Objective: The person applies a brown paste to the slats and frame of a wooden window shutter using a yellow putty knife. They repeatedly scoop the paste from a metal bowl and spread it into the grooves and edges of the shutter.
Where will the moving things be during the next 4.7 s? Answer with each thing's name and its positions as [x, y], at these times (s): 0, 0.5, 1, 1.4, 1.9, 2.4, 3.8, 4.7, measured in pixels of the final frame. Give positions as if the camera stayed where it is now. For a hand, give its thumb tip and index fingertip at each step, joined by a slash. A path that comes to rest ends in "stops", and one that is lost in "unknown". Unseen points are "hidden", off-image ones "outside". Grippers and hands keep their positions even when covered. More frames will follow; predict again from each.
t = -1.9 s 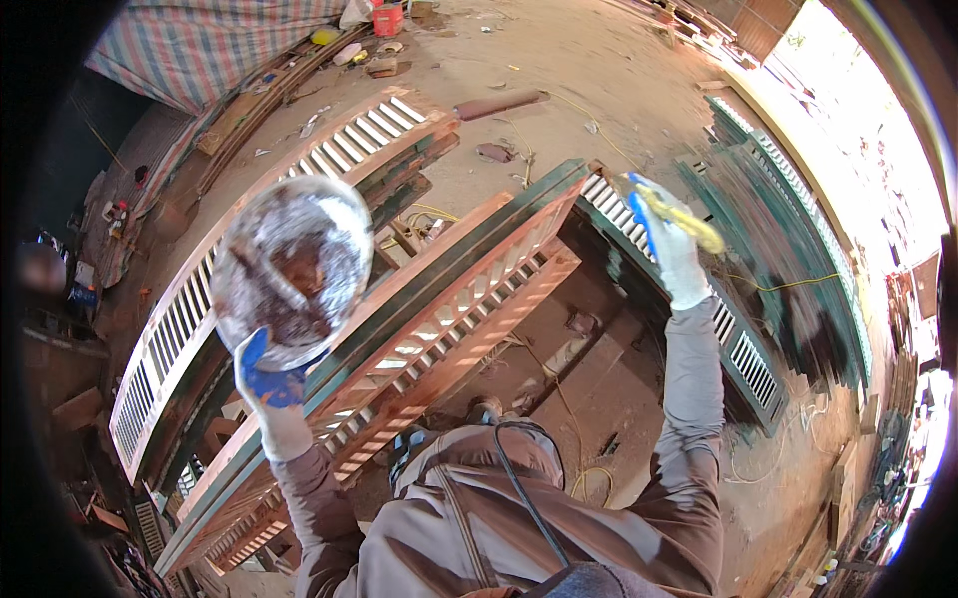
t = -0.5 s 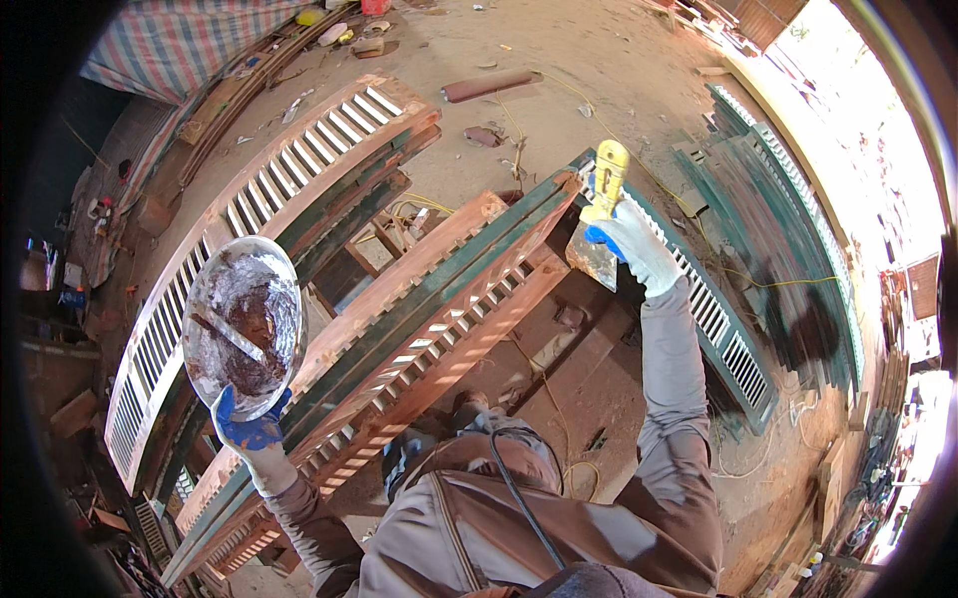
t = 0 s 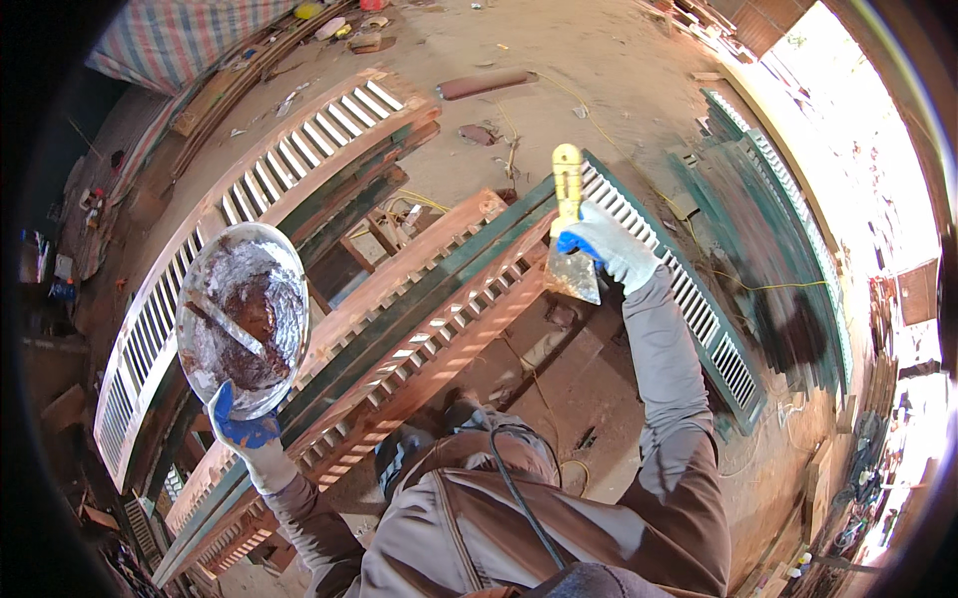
yellow-handled putty knife: [569, 224] [596, 209] [571, 226] [587, 209] [552, 257] [604, 273] [583, 213] [577, 218]
left hand: [230, 403]/[227, 383] [222, 372]/[218, 337] [222, 391]/[212, 362] [222, 391]/[217, 360] [221, 387]/[217, 357] [215, 385]/[211, 355] [217, 391]/[219, 362] [219, 401]/[223, 377]
right hand: [560, 230]/[556, 227] [595, 223]/[584, 189] [563, 227]/[550, 211] [580, 215]/[573, 194] [546, 267]/[534, 221] [599, 280]/[597, 242] [579, 217]/[569, 185] [577, 217]/[564, 193]

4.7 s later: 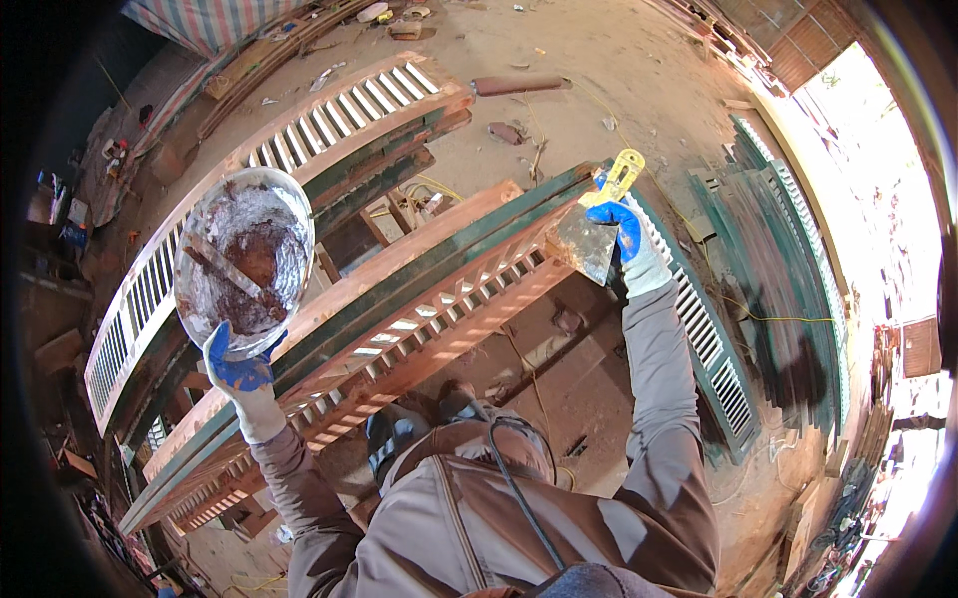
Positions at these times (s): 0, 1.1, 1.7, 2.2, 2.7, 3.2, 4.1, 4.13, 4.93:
metal bowl of brown paste with stirring stick: [244, 265] [123, 418] [124, 427] [129, 428] [130, 427] [133, 425] [135, 427] [135, 426] [131, 494]
yellow-handled putty knife: [599, 211] [531, 292] [358, 378] [365, 368] [349, 375] [338, 387] [320, 393] [321, 398] [283, 423]
left hand: [215, 344]/[224, 321] [140, 474]/[125, 442] [131, 471]/[123, 443] [131, 467]/[127, 440] [132, 463]/[128, 441] [134, 460]/[131, 439] [135, 462]/[132, 439] [136, 461]/[133, 439] [151, 535]/[138, 510]
right hand: [599, 209]/[588, 186] [511, 294]/[497, 249] [372, 350]/[309, 351] [369, 339]/[319, 341] [349, 349]/[309, 361] [338, 354]/[295, 368] [318, 368]/[282, 368] [317, 369]/[281, 371] [292, 401]/[235, 387]

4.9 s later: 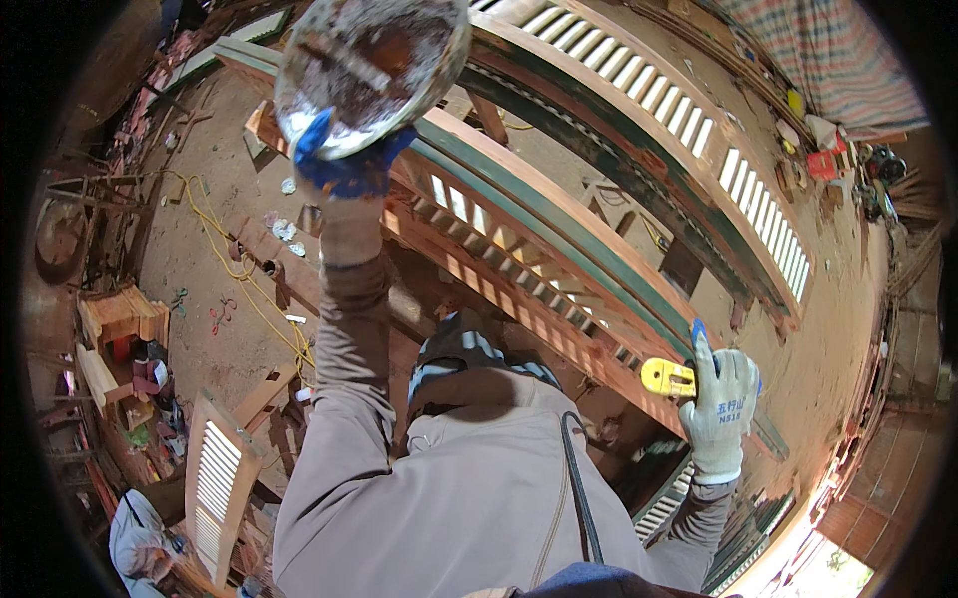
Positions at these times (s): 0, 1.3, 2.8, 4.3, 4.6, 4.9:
metal bowl of brown paste with stirring stick: [373, 70] [243, 69] [319, 10] stops
yellow-handled putty knife: [681, 381] [451, 87] [432, 104] [454, 89] [462, 96] [420, 80]
left hand: [311, 126]/[332, 83] [223, 136]/[218, 112] [267, 35]/[293, 23] stops
right hand: [705, 388]/[705, 326] [441, 112]/[432, 99] [446, 93]/[387, 75] [455, 103]/[420, 95] [460, 104]/[428, 94] [418, 92]/[384, 86]

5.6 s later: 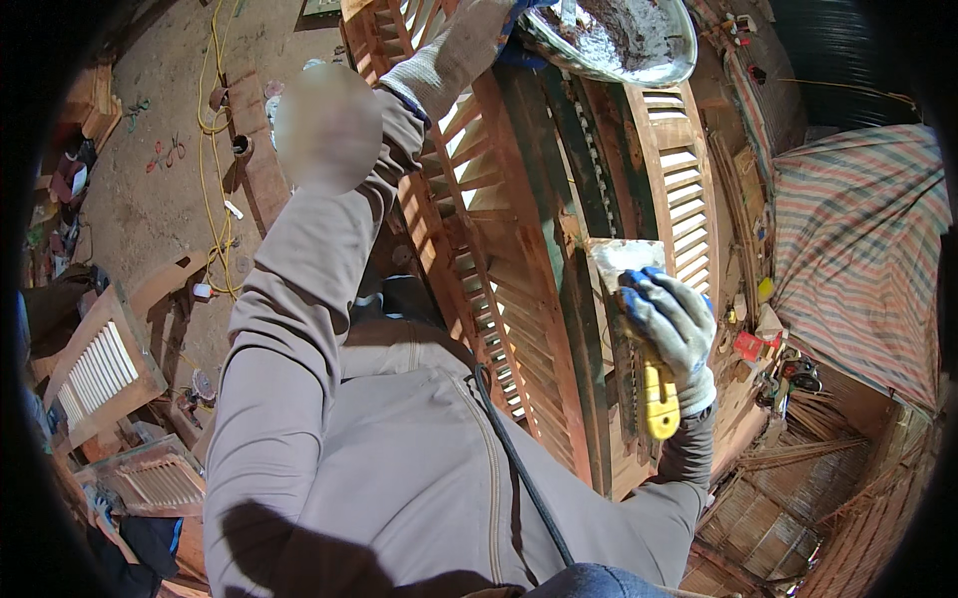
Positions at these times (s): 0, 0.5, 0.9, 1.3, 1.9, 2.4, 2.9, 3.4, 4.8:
metal bowl of brown paste with stirring stick: [606, 34] [603, 38] [606, 40] [604, 35] [604, 48] [600, 33] outside outside outside
yellow-handled putty knife: [645, 330] [643, 311] [671, 335] [623, 302] [640, 309] [697, 343] [696, 273] [659, 77] outside
left hand: outside outside outside outside outside outside [482, 23]/outside outside outside
right hand: [626, 313]/[625, 294] [622, 315]/[614, 291] [646, 325]/[650, 304] [619, 298]/[611, 277] [616, 305]/[611, 280] [684, 346]/[685, 322] [676, 266]/[685, 247] [634, 67]/[635, 50] outside

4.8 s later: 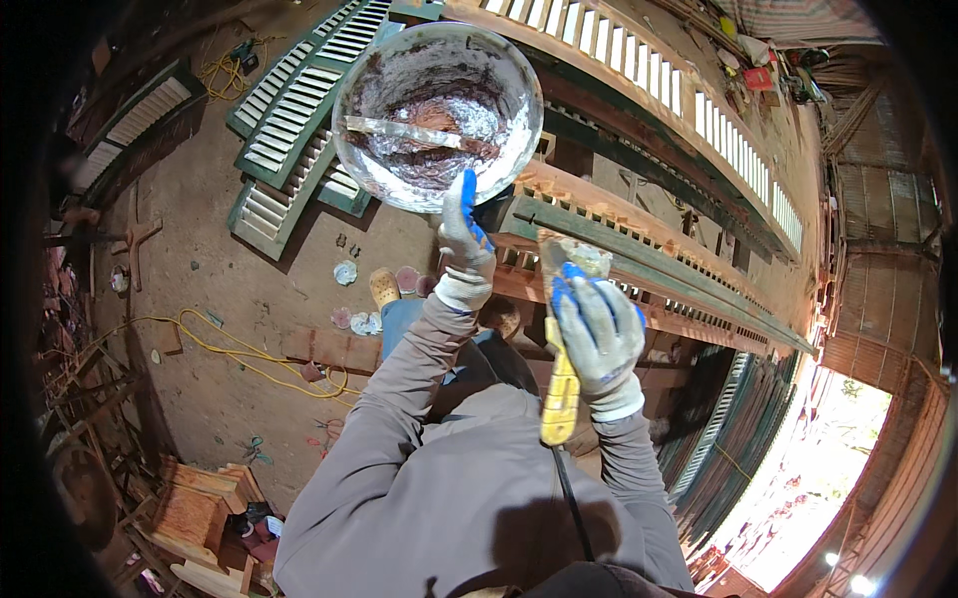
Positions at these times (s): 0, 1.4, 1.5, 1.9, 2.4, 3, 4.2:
metal bowl of brown paste with stirring stick: [437, 118] [466, 110] stops
yellow-handled putty knife: [567, 332] [587, 345] [605, 354] [544, 329] [583, 341] [564, 350] [592, 342]
left hand: [467, 197]/[462, 169] [488, 200]/[483, 163] [488, 201]/[483, 163] [499, 198]/[486, 167] [499, 197]/[487, 167] [500, 202]/[485, 170] [492, 201]/[483, 168]
right hand: [563, 312]/[560, 293] [587, 332]/[582, 296] [595, 336]/[599, 301] [544, 315]/[531, 283] [581, 326]/[574, 291] [565, 333]/[560, 300] [589, 326]/[588, 292]

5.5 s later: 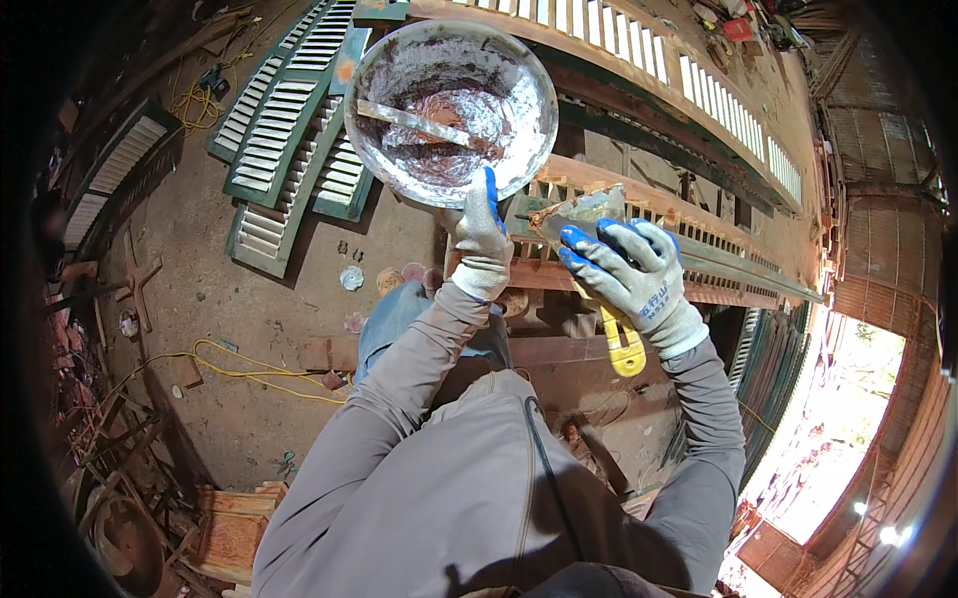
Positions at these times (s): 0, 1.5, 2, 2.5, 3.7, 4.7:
yellow-handled putty knife: [599, 277] [600, 288] [648, 316] [671, 316] [611, 351] [644, 299]
left hand: [492, 202]/[482, 169] [502, 191]/[475, 166] [492, 190]/[476, 165] [501, 197]/[481, 168] [515, 207]/[491, 175] [492, 189]/[482, 162]
right hand: [593, 276]/[570, 258] [592, 295]/[571, 269] [639, 301]/[623, 270] [633, 303]/[643, 274] [587, 316]/[607, 279] [624, 289]/[609, 275]

